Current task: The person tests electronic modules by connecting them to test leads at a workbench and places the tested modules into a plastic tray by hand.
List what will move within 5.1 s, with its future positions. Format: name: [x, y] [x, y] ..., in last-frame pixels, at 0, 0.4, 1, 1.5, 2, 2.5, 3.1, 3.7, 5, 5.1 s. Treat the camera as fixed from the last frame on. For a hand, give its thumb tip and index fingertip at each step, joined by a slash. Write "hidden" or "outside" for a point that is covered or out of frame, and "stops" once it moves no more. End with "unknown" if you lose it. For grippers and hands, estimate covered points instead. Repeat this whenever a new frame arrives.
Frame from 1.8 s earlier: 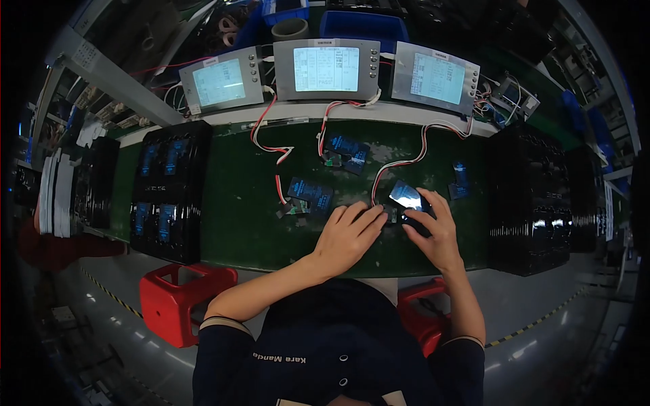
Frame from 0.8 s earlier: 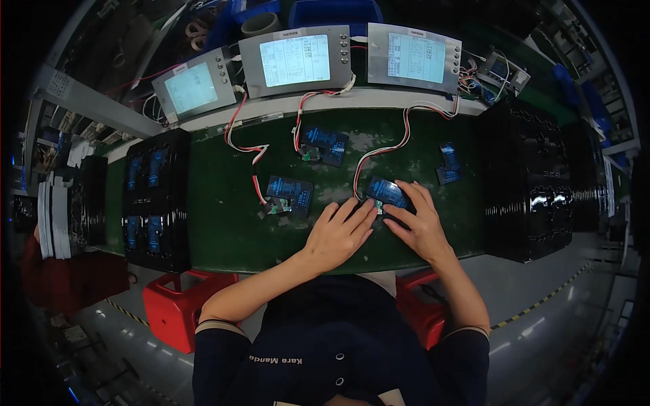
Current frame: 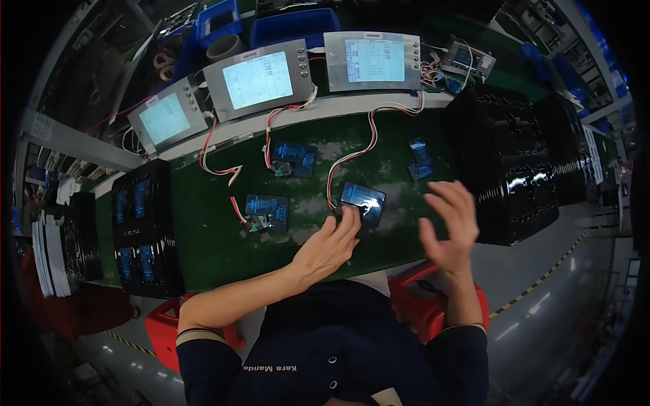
black battery module with blue film: [295, 159] [295, 159] [295, 159] [295, 159] [295, 159] [295, 159] [295, 159] [295, 159] [307, 157] [307, 150]
black plastic tray: [513, 160] [515, 161] [522, 148] [135, 218] [147, 231] [138, 232] stops
black battery module with blue film: hidden hidden hidden hidden hidden [499, 119] [513, 119] [502, 109] [363, 132] [367, 132]
left hand: [350, 239]/[351, 214] [326, 251]/[328, 216] [326, 254]/[316, 213] [106, 262]/[94, 245] [112, 253]/[110, 242] [185, 244]/[170, 224] [217, 225]/[211, 213] [230, 218]/[225, 205] [305, 168]/[300, 135] [306, 169]/[302, 144]
right hand: [422, 220]/[428, 198] [553, 193]/[559, 190] [572, 171]/[576, 153] [339, 186]/[334, 161] [337, 206]/[328, 198] [519, 127]/[512, 122] [507, 110]/[520, 122] [507, 121]/[521, 93] [372, 150]/[372, 115] [375, 150]/[374, 114]

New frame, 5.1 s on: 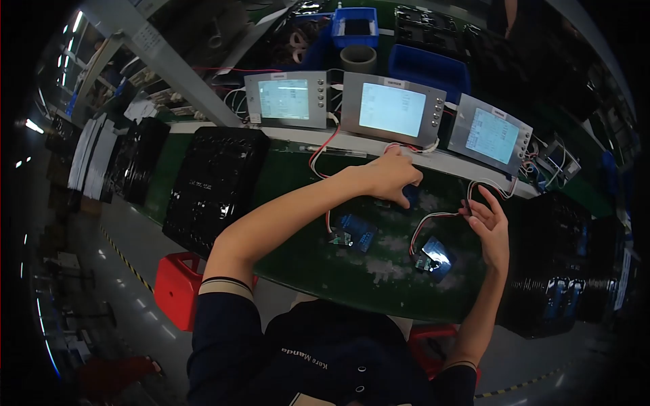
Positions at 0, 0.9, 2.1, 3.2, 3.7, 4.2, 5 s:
black battery module with blue film: [410, 193] [225, 159] stops
black battery module with blue film: [466, 200] [443, 190] [399, 190] [396, 189] [396, 194] stops
left hand: [405, 210]/[408, 185] [227, 132]/[227, 129] [375, 221]/[381, 201] [382, 229]/[387, 198] [366, 217]/[366, 191] [358, 212]/[365, 192] [367, 204]/[375, 187]
right hand: [468, 220]/[478, 187] [446, 216]/[456, 175] [401, 217]/[398, 200] [398, 217]/[398, 199] [398, 217]/[403, 185] stops

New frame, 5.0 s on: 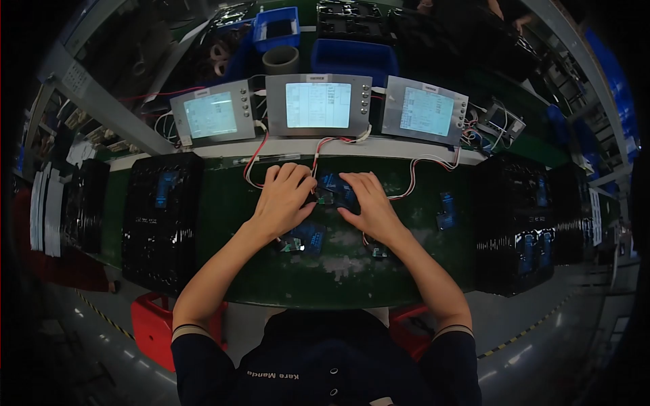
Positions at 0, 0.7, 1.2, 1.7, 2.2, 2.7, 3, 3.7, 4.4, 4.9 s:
black battery module with blue film: [541, 191] [541, 191] [541, 191] [541, 191] [541, 191] [541, 191] [541, 191] [541, 191] [546, 189] [455, 199]
left hand: [310, 205]/[313, 187] [309, 202]/[308, 186] [308, 202]/[307, 181] [308, 202]/[307, 182] [309, 203]/[309, 182] [280, 228]/[274, 210] [263, 238]/[260, 223] [258, 236]/[255, 223] [274, 244]/[276, 235] [287, 251]/[289, 246]
right hand: [344, 209]/[344, 174] [342, 210]/[343, 173] [343, 209]/[343, 173] [342, 208]/[343, 172] [342, 209]/[344, 172] [376, 196]/[383, 165] [540, 244]/[546, 230] [550, 192]/[552, 198] [543, 192]/[551, 177] [466, 209]/[469, 167]

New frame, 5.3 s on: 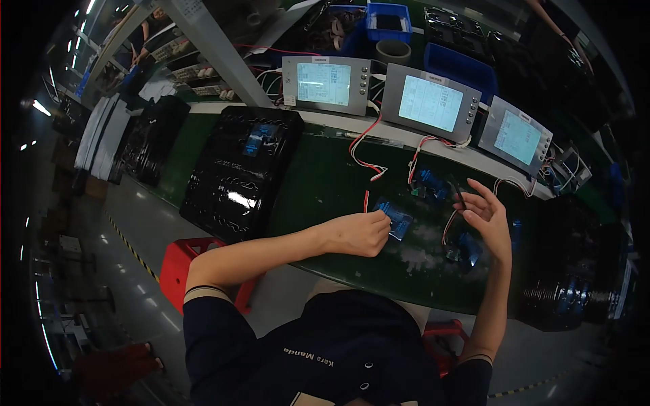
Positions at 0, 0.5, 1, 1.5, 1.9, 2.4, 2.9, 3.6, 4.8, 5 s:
black battery module with blue film: [394, 219] [402, 223] [240, 187] [235, 202] stops
black battery module with blue film: [458, 195] [466, 196] [475, 198] [448, 205] [408, 216] [407, 214] [392, 214] hidden [391, 218] [391, 218]
left hand: [371, 233]/[370, 230] [394, 230]/[399, 199] [232, 170]/[233, 170] [228, 174]/[225, 166] [395, 226]/[396, 224] [388, 227]/[388, 225] [369, 244]/[378, 228] [369, 244]/[377, 227] [366, 248]/[376, 226] [366, 249]/[374, 228]
right hand: [464, 215]/[469, 180] [469, 214]/[475, 180] [483, 217]/[483, 184] [448, 232]/[464, 188] [407, 244]/[424, 206] [406, 243]/[406, 226] [392, 240]/[391, 226] unknown

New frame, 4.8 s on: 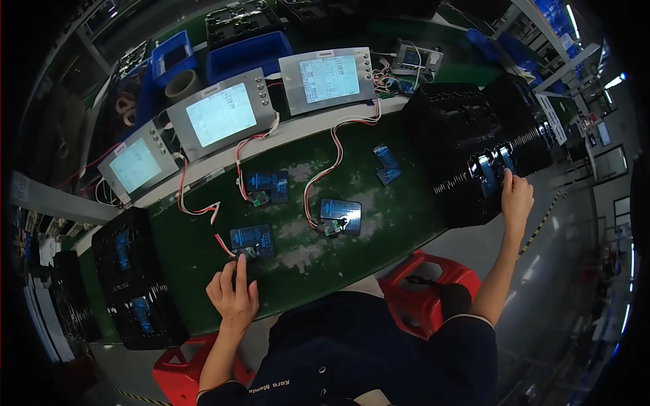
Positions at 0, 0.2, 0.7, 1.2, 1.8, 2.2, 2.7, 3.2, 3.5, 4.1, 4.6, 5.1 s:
black battery module with blue film: [341, 215] [341, 215] [341, 215] [341, 215] [341, 215] [354, 214] [121, 255] [104, 260] stops
black battery module with blue film: [487, 176] [487, 176] [490, 171] [366, 173] [345, 174] [348, 169] [354, 162] [349, 162] [311, 200] [328, 205] [340, 211] [339, 212]
left hand: [251, 280]/[241, 259] [250, 282]/[241, 262] [253, 280]/[245, 262] [329, 235]/[334, 225] [331, 240]/[328, 235] [351, 229]/[347, 192] [110, 236]/[111, 235] [85, 248]/[85, 248] [197, 245]/[199, 237] [321, 225]/[324, 219] [329, 248]/[330, 230] [328, 250]/[332, 230]
right hand: [505, 167]/[506, 181] [499, 165]/[503, 184] [487, 187]/[499, 157] [371, 191]/[368, 151] [353, 184]/[346, 153] [356, 182]/[352, 149] [364, 174]/[354, 149] [358, 179]/[352, 149] [321, 228]/[314, 184] [338, 232]/[330, 219] [352, 234]/[345, 222] [352, 234]/[344, 224]

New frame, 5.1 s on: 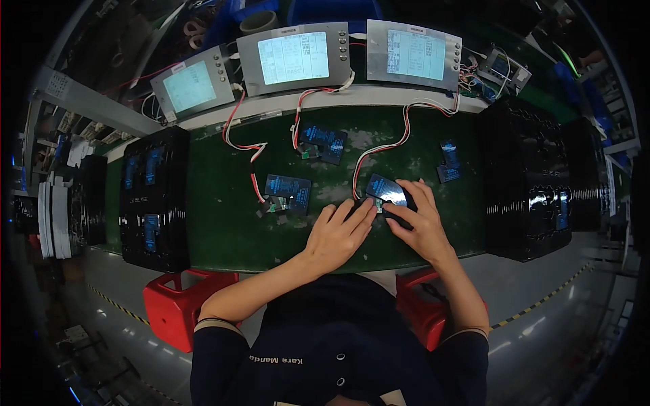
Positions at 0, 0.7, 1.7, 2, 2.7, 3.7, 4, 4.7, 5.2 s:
black battery module with blue film: [323, 143] [323, 143] [323, 143] [323, 143] [331, 145] [122, 218] [128, 228] stops
black battery module with blue film: [563, 210] [563, 210] [567, 208] [579, 201] [386, 121] [389, 123] [375, 127] [326, 142] [329, 138]
left hand: [363, 228]/[374, 209] [369, 233]/[376, 206] [301, 161]/[304, 150] [307, 159]/[311, 150] [314, 163]/[312, 147] [114, 215]/[110, 202] [121, 225]/[119, 217] [308, 155]/[312, 156] [313, 157]/[316, 154]
right hand: [393, 221]/[388, 207] [423, 225]/[426, 201] [562, 223]/[575, 201] [567, 212]/[585, 191] [394, 142]/[395, 110] [402, 141]/[396, 110] [387, 142]/[384, 110] [332, 170]/[329, 123] [337, 168]/[328, 149]

